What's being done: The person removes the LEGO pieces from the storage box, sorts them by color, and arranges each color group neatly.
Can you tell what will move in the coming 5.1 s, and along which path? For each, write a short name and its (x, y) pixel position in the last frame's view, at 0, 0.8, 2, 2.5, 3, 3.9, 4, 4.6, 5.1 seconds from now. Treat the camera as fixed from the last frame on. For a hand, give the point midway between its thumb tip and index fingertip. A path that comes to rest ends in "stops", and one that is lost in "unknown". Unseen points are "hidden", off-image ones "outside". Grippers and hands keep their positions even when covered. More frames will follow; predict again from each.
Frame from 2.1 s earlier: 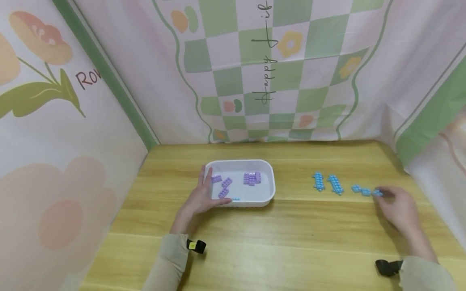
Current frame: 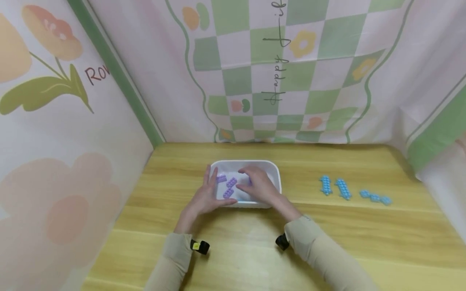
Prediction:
purple LEGO brick: (232, 183) (232, 186) (243, 180) (263, 179) (295, 191) (321, 203) stops
right hand: (247, 178) (243, 188) (251, 180) (272, 179) (304, 191) (328, 202) stops

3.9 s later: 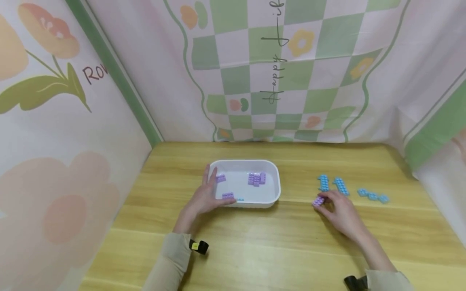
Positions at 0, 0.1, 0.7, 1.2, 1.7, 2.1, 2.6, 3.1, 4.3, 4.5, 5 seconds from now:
right hand: (326, 200) (326, 201) (326, 201) (327, 199) (326, 196) (309, 182) (284, 182) (262, 184) stops

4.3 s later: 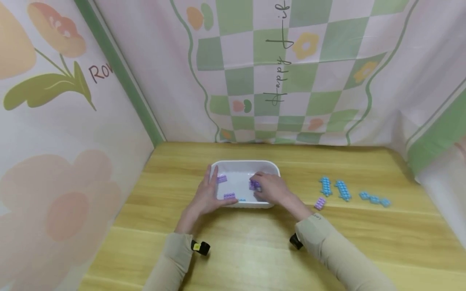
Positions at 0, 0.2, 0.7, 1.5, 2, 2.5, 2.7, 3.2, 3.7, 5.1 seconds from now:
purple LEGO brick: (253, 185) (254, 185) (254, 184) (280, 189) (320, 204) (326, 206) (329, 208) stops
right hand: (262, 187) (262, 189) (261, 187) (289, 191) (327, 204) (334, 206) (336, 206) (336, 208) (326, 195) (274, 184)

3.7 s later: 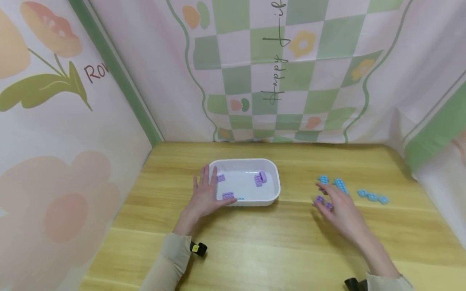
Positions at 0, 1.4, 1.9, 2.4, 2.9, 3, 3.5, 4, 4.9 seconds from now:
right hand: (325, 193) (273, 182) (271, 183) (269, 183) (270, 185) (270, 186) (270, 189) (270, 189) (264, 185)

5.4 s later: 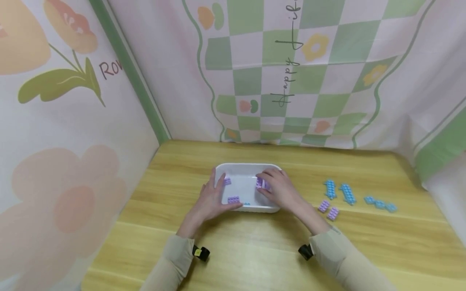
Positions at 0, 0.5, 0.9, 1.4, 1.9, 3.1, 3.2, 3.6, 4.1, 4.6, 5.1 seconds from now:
purple LEGO brick: (261, 184) (271, 185) (284, 188) (304, 195) (335, 208) (345, 220) stops
right hand: (268, 183) (280, 185) (292, 188) (312, 197) (343, 207) (352, 219) (352, 219) (351, 219) stops

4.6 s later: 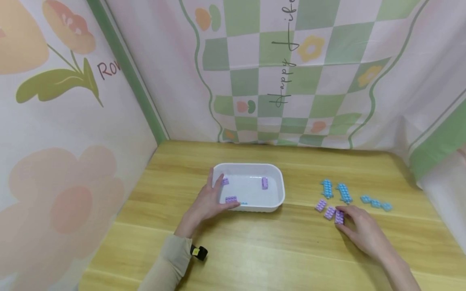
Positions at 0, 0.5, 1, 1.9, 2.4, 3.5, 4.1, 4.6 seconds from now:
purple LEGO brick: (265, 184) (265, 184) (265, 184) (265, 184) (265, 184) (264, 185) (263, 183) (278, 190)
right hand: (345, 218) (344, 217) (343, 213) (306, 190) (285, 183) (272, 186) (270, 182) (285, 189)

